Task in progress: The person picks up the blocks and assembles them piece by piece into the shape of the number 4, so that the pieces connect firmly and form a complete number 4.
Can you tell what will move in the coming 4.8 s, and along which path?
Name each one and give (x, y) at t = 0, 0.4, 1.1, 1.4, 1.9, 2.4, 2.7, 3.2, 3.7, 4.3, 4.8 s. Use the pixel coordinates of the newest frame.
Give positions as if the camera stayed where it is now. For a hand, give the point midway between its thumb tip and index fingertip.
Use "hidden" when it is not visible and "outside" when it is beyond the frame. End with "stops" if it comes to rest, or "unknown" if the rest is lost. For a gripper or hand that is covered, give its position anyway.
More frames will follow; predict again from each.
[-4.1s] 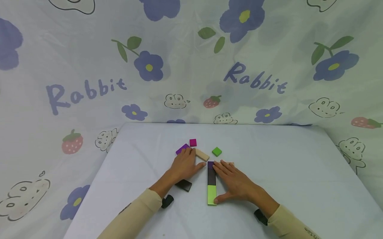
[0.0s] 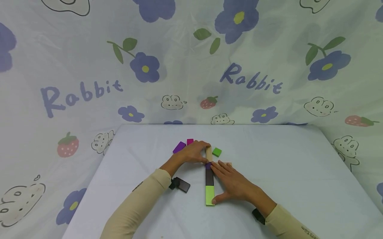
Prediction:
dark brown rectangular block: (182, 185) (182, 185) (182, 185) (182, 185) (182, 185) (182, 185) (182, 185) (181, 185) (180, 181) (187, 170) (194, 165)
left hand: (204, 155) (203, 155) (203, 155) (204, 153) (196, 152) (186, 167) (180, 178) (175, 186) (173, 183) (181, 172) (188, 167)

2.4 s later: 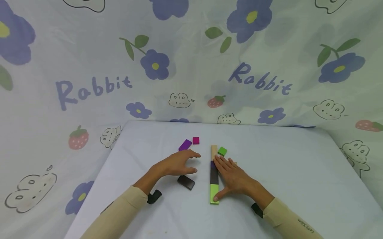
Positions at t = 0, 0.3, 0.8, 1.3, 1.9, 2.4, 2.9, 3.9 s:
dark brown rectangular block: (186, 183) (186, 183) (186, 182) (186, 178) (193, 168) (199, 163) (203, 164) hidden
left hand: (192, 165) (186, 175) (180, 183) (179, 181) (187, 170) (193, 165) (197, 165) unknown

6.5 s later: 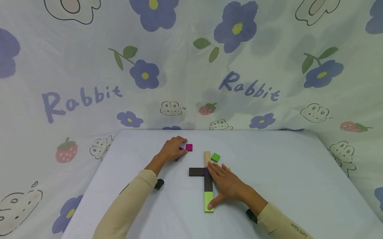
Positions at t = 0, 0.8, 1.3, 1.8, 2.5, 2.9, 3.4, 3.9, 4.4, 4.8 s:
magenta square block: (189, 147) (191, 150) (190, 154) (187, 161) (185, 170) stops
left hand: (180, 147) (183, 150) (182, 154) (178, 162) (176, 171) (177, 172) (177, 173) (177, 173) (178, 172) (174, 158)

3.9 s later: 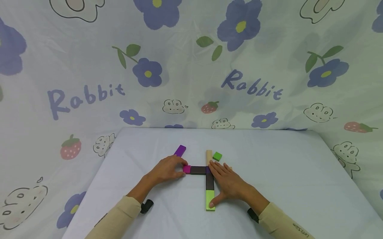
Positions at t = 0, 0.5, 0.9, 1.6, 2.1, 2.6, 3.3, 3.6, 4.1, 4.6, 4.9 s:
purple rectangular block: (180, 151) (180, 151) (180, 153) (180, 153) (181, 153) (187, 154) (187, 157) stops
left hand: (179, 171) (180, 171) (176, 156) (173, 152) (175, 153) (180, 156) unknown

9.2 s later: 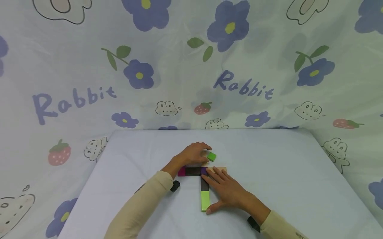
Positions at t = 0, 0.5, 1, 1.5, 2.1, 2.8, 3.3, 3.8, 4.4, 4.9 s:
green square block: (212, 157) (212, 157) (212, 157) (212, 153) (201, 146) (184, 149) (181, 150) stops
left hand: (204, 156) (206, 158) (208, 158) (207, 154) (196, 148) (178, 150) (176, 151) stops

